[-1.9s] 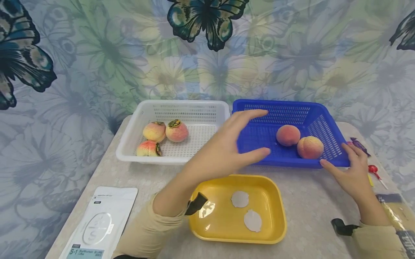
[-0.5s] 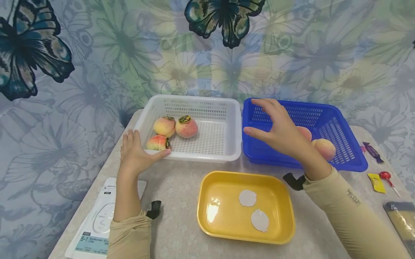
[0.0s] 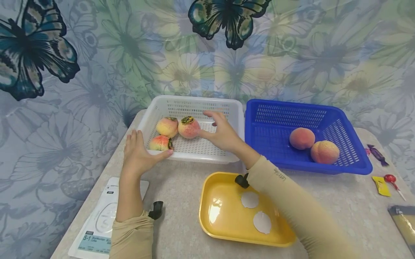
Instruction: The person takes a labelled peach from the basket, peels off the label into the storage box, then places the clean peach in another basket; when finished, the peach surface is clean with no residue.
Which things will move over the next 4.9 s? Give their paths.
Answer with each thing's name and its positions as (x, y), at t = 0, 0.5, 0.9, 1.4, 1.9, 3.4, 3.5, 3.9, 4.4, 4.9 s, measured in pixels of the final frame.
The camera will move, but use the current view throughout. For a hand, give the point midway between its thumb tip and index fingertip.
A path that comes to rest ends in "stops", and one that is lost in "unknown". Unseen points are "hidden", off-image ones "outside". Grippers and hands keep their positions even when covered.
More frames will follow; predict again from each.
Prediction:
pink and yellow peach: (189, 128) (188, 128) (188, 128) (187, 133) (186, 135) (198, 132) (200, 133) (215, 134) (227, 137) (224, 144)
round black and yellow label with white back: (187, 119) (187, 120) (187, 120) (182, 130) (182, 133) (196, 125) (198, 125) (215, 126) (230, 129) (228, 136)
right hand: (195, 121) (184, 125) (183, 128) (182, 130) (178, 134) (187, 128) (189, 128) (204, 130) (218, 132) (217, 140)

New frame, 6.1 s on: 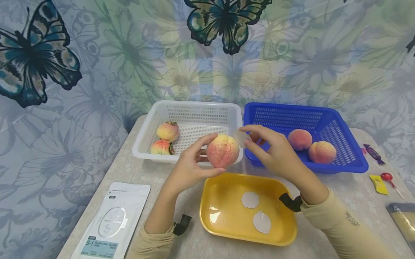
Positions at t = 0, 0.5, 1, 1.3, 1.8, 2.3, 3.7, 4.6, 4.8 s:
pink and yellow peach: (223, 151) (221, 149) (220, 148) (218, 147) (220, 148) (224, 150) (289, 141) (299, 150) (297, 149)
round black and yellow label with white back: (243, 138) (266, 165) (266, 198) (266, 202) (265, 208) stops
left hand: (216, 153) (214, 151) (212, 150) (211, 149) (212, 150) (217, 152) (286, 139) (296, 147) (294, 148)
right hand: (237, 138) (263, 161) (260, 194) (259, 199) (261, 202) (261, 197) (341, 156) unknown

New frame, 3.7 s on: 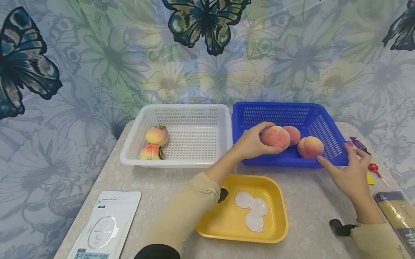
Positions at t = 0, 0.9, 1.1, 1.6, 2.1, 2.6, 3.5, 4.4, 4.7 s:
pink and yellow peach: (276, 139) (287, 147) (285, 147) (285, 149) (255, 125) stops
left hand: (273, 137) (284, 144) (283, 145) (282, 147) (292, 134) (237, 133) (140, 147) unknown

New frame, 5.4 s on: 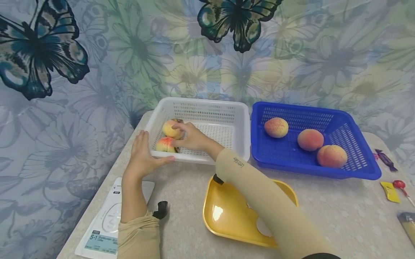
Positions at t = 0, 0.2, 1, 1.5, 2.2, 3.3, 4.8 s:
bright red and yellow peach: (167, 145) (167, 145) (166, 146) (166, 145) (170, 144) (200, 126) (217, 146)
round black and yellow label with white back: (176, 148) (176, 148) (176, 150) (176, 147) (177, 142) (208, 123) (227, 142)
right hand: (167, 135) (165, 138) (159, 140) (159, 144) (163, 143) (190, 126) (218, 146)

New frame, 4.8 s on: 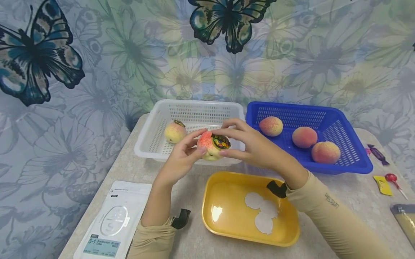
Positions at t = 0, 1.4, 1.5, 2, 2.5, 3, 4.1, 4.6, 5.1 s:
bright red and yellow peach: (211, 145) (204, 142) (203, 140) (202, 139) (202, 140) (204, 140) (223, 146) (254, 140) (275, 137)
round black and yellow label with white back: (221, 141) (236, 156) (234, 163) (224, 193) (224, 201) (224, 202) (230, 204) stops
left hand: (202, 138) (193, 136) (192, 136) (190, 135) (191, 135) (192, 135) (215, 143) (249, 137) (273, 133)
right hand: (212, 145) (232, 157) (229, 165) (220, 193) (220, 201) (220, 201) (309, 159) (341, 154) (344, 156)

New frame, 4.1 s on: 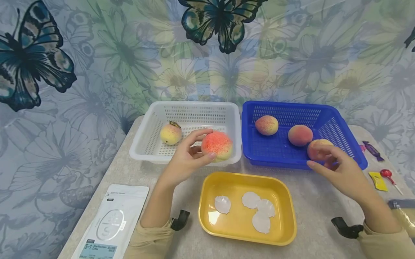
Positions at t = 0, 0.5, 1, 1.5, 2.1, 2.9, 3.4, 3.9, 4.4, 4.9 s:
bright red and yellow peach: (217, 147) (248, 140) (269, 136) (277, 137) (280, 142) stops
left hand: (210, 143) (243, 137) (267, 132) (276, 132) (279, 137) (278, 141) (277, 140) (276, 140) (277, 134) (255, 135)
right hand: (304, 158) (336, 152) (339, 153) (340, 153) unknown

